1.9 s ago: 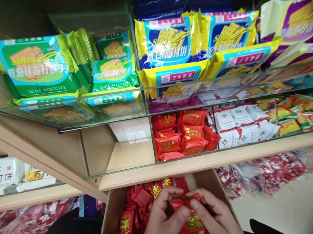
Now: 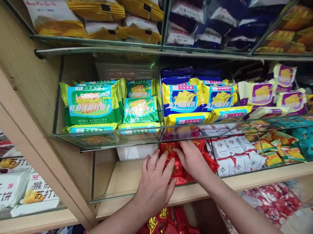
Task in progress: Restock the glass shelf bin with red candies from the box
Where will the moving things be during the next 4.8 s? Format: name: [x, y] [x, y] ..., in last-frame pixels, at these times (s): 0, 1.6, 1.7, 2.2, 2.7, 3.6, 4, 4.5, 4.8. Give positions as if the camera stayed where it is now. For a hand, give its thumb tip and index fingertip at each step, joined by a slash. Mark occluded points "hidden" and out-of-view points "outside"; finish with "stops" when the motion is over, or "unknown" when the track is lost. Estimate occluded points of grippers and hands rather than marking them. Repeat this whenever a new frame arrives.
red candy packet with gold print: hidden hidden hidden [180, 224] outside [182, 228] [190, 231] [192, 161] [175, 149]
left hand: [174, 177]/[174, 159] [161, 179]/[168, 170] [159, 203]/[171, 196] [186, 233]/[183, 221] [175, 212]/[186, 211] outside/[181, 215] [185, 233]/[181, 208] [182, 183]/[179, 161] [183, 180]/[178, 158]

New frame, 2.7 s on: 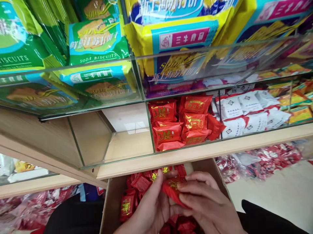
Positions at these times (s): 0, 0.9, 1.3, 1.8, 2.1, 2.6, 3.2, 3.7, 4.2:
red candy packet with gold print: [176, 192] [171, 186] [178, 189] [185, 122] [166, 112] [158, 109] [156, 108] [161, 112] [161, 112]
left hand: [165, 173]/[178, 171] [176, 197]/[172, 175] [174, 191]/[170, 170] [173, 147]/[170, 125] [175, 144]/[170, 122] [171, 143]/[170, 120] [174, 144]/[169, 123] [172, 144]/[169, 124] [161, 223]/[172, 221]
right hand: [188, 204]/[183, 195] [182, 193]/[190, 196] [189, 190]/[189, 183] [196, 132]/[203, 129] [173, 107]/[177, 102] [155, 133]/[158, 114] [148, 120]/[159, 113] [180, 191]/[179, 193] [184, 192]/[180, 190]

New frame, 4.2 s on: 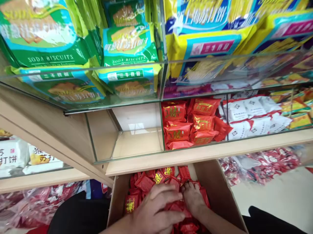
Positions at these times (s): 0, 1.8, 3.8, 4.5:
red candy packet with gold print: hidden [143, 133] hidden [125, 130]
left hand: [171, 219]/[182, 216] [139, 137]/[141, 133] unknown

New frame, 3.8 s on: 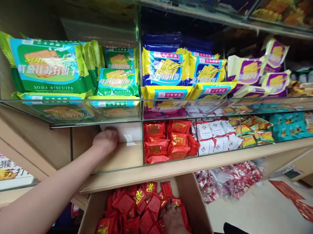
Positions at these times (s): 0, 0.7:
right hand: [169, 213]/[164, 210] [174, 209]/[168, 215]

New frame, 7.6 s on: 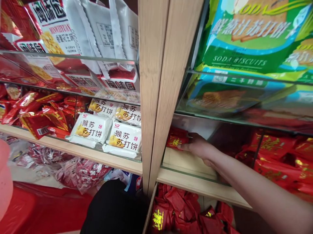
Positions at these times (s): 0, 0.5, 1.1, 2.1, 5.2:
red candy packet with gold print: hidden hidden [188, 209] hidden [178, 142]
right hand: [176, 142]/[181, 133] outside [192, 217]/[188, 200] unknown

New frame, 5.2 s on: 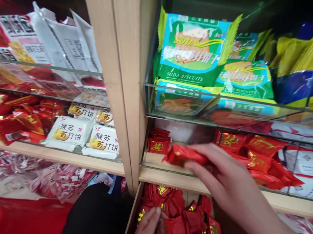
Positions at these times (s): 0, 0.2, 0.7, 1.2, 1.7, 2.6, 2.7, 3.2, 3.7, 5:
red candy packet with gold print: [183, 157] [158, 155] [157, 150] [159, 151] stops
red candy packet with gold print: hidden hidden hidden hidden hidden [168, 221] [171, 227] [183, 154] [161, 158] [158, 156]
left hand: [159, 206]/[167, 221] [165, 215]/[168, 228] [173, 231]/outside unknown
right hand: [188, 169]/[184, 156] [163, 155]/[162, 149] [158, 156]/[162, 145] outside [175, 210]/[171, 205] [175, 229]/[172, 217] outside/[169, 221] [180, 162]/[189, 154] [161, 163]/[166, 164] [163, 188]/[164, 186]

